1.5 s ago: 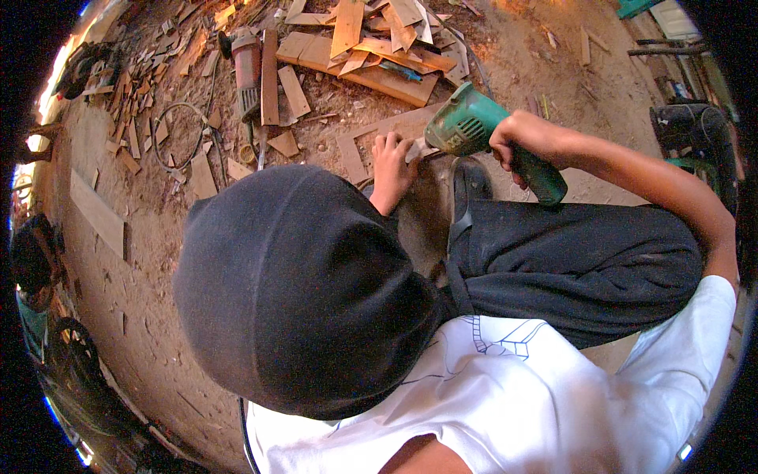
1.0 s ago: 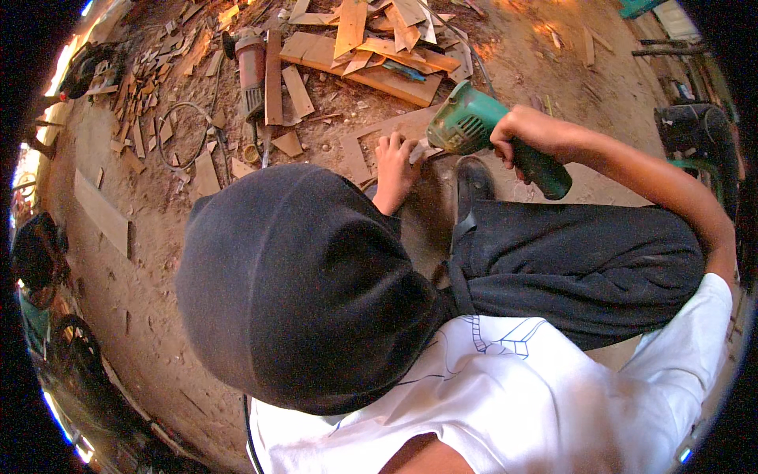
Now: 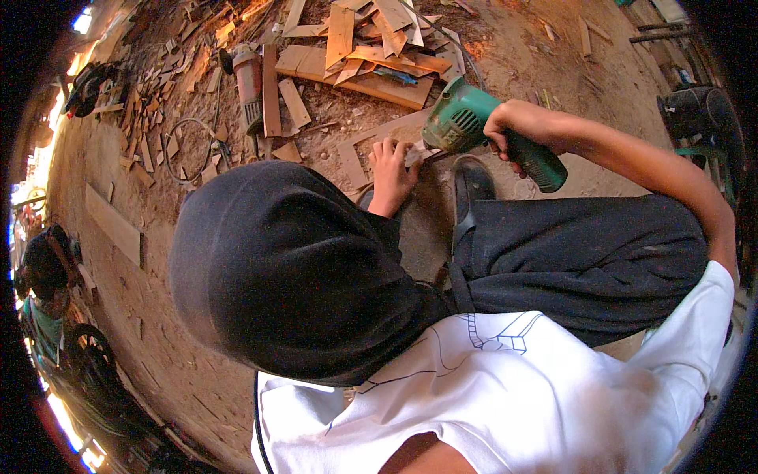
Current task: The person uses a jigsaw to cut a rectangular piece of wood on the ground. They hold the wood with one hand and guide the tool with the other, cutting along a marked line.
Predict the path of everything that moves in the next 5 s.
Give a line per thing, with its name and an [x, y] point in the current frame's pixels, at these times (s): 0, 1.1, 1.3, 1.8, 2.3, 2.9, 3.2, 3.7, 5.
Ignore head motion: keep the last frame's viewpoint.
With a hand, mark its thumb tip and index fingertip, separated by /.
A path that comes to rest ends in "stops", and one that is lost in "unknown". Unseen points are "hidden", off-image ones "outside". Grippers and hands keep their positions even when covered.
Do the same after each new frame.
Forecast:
green electric drill: [469, 120] [472, 118] [472, 118] [471, 118] [470, 116] [472, 105] [483, 90] [487, 104] [483, 115]
pale angle-cut wood slat: [418, 152] [424, 150] [427, 150] [428, 150] [432, 147] [420, 128] [439, 142] stops
left hand: [417, 162]/[408, 146] [416, 163]/[408, 142] [420, 164]/[410, 137] [422, 161]/[408, 138] [391, 150]/[386, 139] [381, 178]/[375, 180] [371, 174]/[366, 183] [378, 173]/[372, 182] [382, 174]/[375, 181]
right hand: [499, 142]/[505, 146] [501, 141]/[509, 146] [501, 141]/[507, 146] [500, 143]/[504, 147] [493, 137]/[505, 145] [500, 131]/[516, 141] [514, 118]/[530, 134] [510, 122]/[520, 135] [505, 133]/[516, 146]

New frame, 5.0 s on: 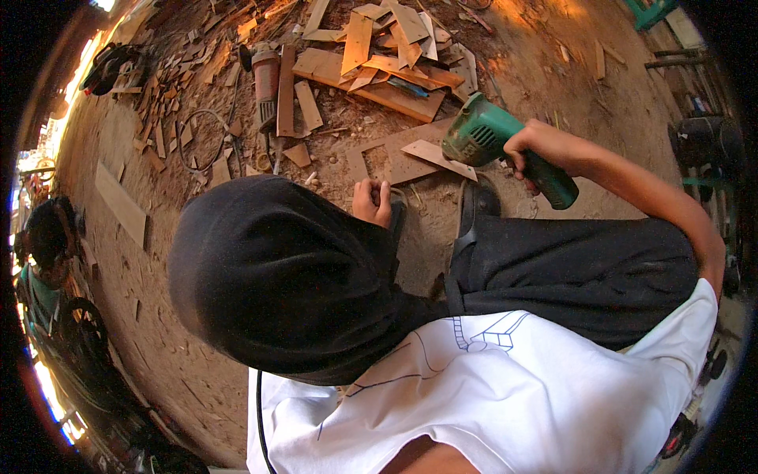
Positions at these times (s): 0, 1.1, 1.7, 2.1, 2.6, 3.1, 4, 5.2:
green electric drill: [487, 133] [481, 132] [497, 116] [505, 113] [488, 120] [498, 116] [513, 112] [565, 128]
pale angle-cut wood slat: [439, 159] [439, 156] [416, 161] [362, 60] [368, 31] stops
left hand: [387, 182]/[379, 189] [410, 166]/[410, 146] [398, 176]/[388, 160] [335, 82]/[325, 80] [340, 78]/[335, 75] [217, 168]/[216, 169] [237, 181]/[229, 184] [167, 170]/[159, 168]
right hand: [506, 152]/[517, 165] [508, 164]/[515, 170] [512, 134]/[514, 144] [518, 123]/[516, 137] [507, 141]/[511, 150] [526, 129]/[520, 140] [534, 120]/[526, 137] [603, 126]/[585, 126]

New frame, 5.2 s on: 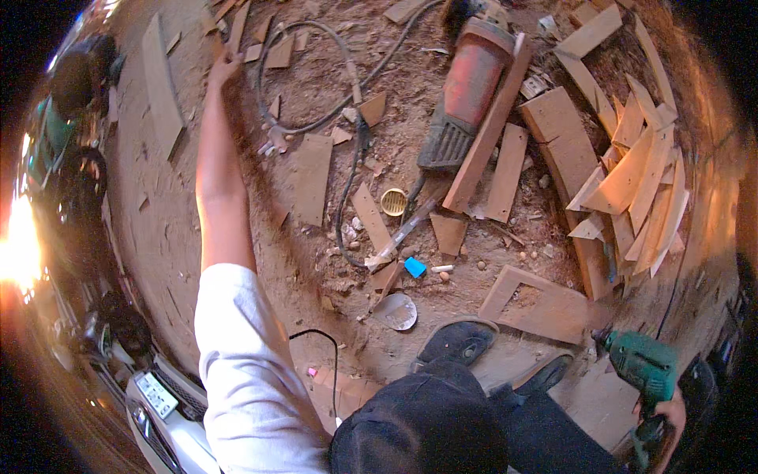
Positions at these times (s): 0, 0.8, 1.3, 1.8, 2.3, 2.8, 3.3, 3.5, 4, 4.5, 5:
green electric drill: [644, 365] [638, 362] [637, 363] [640, 360] [627, 373] [625, 380] [626, 383] [631, 384] [621, 383] [633, 381] [623, 401]
short angle-cut wood slat: hidden hidden hidden [319, 71] [543, 311] [531, 301] [600, 291] [554, 296] [556, 284] [567, 272] [563, 302]
tan angle-cut wood strip: hidden hidden hidden hidden [524, 264] [510, 241] stops
wooden board with rectangular recess: [542, 307] [542, 307] [542, 307] [542, 307] [542, 307] [542, 307] [542, 307] [542, 307] [542, 307] [542, 307] [568, 336]
left hand: [228, 64]/[218, 56] [301, 71]/[292, 65] [277, 70]/[271, 68] [257, 152]/[269, 144] [507, 301]/[503, 296] [523, 280]/[514, 266] [602, 304]/[597, 283] [552, 292]/[570, 270] [529, 292]/[533, 276] [530, 278]/[553, 268] [546, 303]/[562, 291]
right hand: [655, 403]/[653, 375] [635, 405]/[630, 397] [633, 406]/[628, 398] [638, 399]/[632, 390] [619, 412]/[622, 405] [619, 408]/[622, 401] [620, 401]/[620, 395] [624, 404]/[623, 392] [609, 407]/[617, 391] [623, 401]/[624, 391] [611, 422]/[611, 417]

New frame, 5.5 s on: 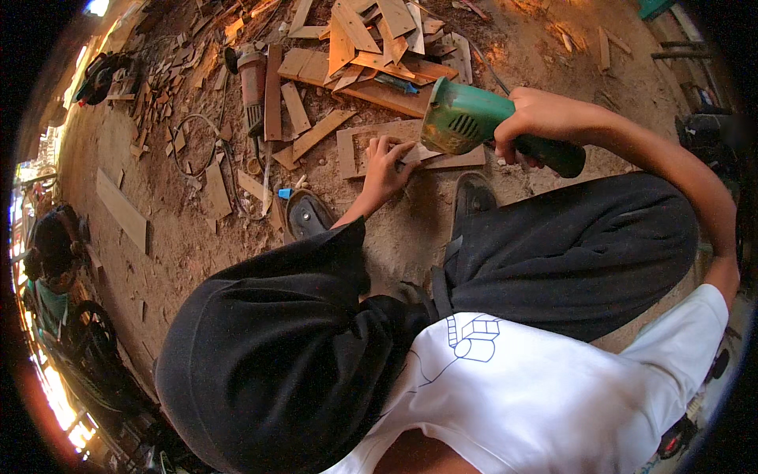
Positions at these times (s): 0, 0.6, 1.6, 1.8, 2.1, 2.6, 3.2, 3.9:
green electric drill: [467, 118] [459, 116] [449, 121] [448, 119] [443, 126] [427, 143] [443, 144] [433, 127]
left hand: [412, 163]/[410, 143] [412, 163]/[409, 144] [414, 162]/[409, 143] [414, 161]/[409, 142] [413, 161]/[407, 143] [402, 162]/[392, 149] [403, 159]/[390, 147] [398, 161]/[395, 142]
right hand: [496, 146]/[503, 152] [491, 143]/[499, 147] [474, 150]/[486, 151] [476, 151]/[490, 153] [473, 154]/[486, 155] [452, 171]/[474, 163] [464, 181]/[479, 180] [450, 159]/[470, 158]

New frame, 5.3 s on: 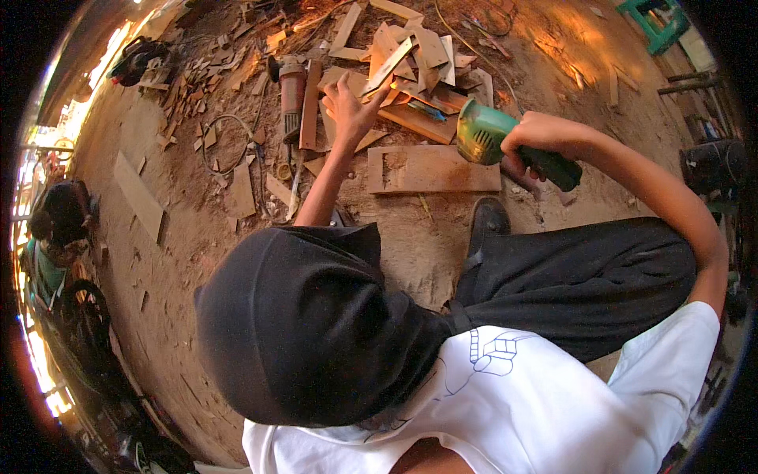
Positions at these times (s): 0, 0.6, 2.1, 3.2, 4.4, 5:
green electric drill: [491, 134] [499, 131] [477, 139] [465, 144] stops
tan angle-cut wood strip: [365, 141] [361, 138] [445, 177] [434, 178] stops
left hand: [380, 96]/[347, 84] [348, 153]/[346, 135] [430, 184]/[432, 163] [433, 186]/[425, 167] stops
right hand: [510, 157]/[518, 163] [521, 153]/[526, 160] [506, 164]/[509, 170] [489, 170]/[495, 175] [498, 180]/[511, 187] [497, 175]/[507, 178]

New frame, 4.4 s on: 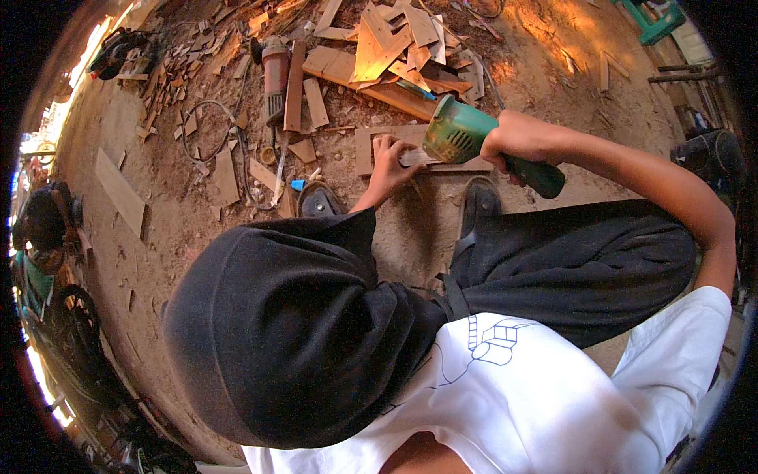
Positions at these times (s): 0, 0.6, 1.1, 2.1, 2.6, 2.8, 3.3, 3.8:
green electric drill: [463, 132] [461, 126] [460, 130] [457, 134] [459, 132] [459, 141] [444, 127] [457, 109]
right hand: [493, 158]/[506, 166] [491, 153]/[502, 156] [487, 154]/[497, 158] [492, 161]/[503, 164] [490, 164]/[503, 166] [486, 168]/[501, 170] [478, 150]/[488, 154] [484, 133]/[489, 137]

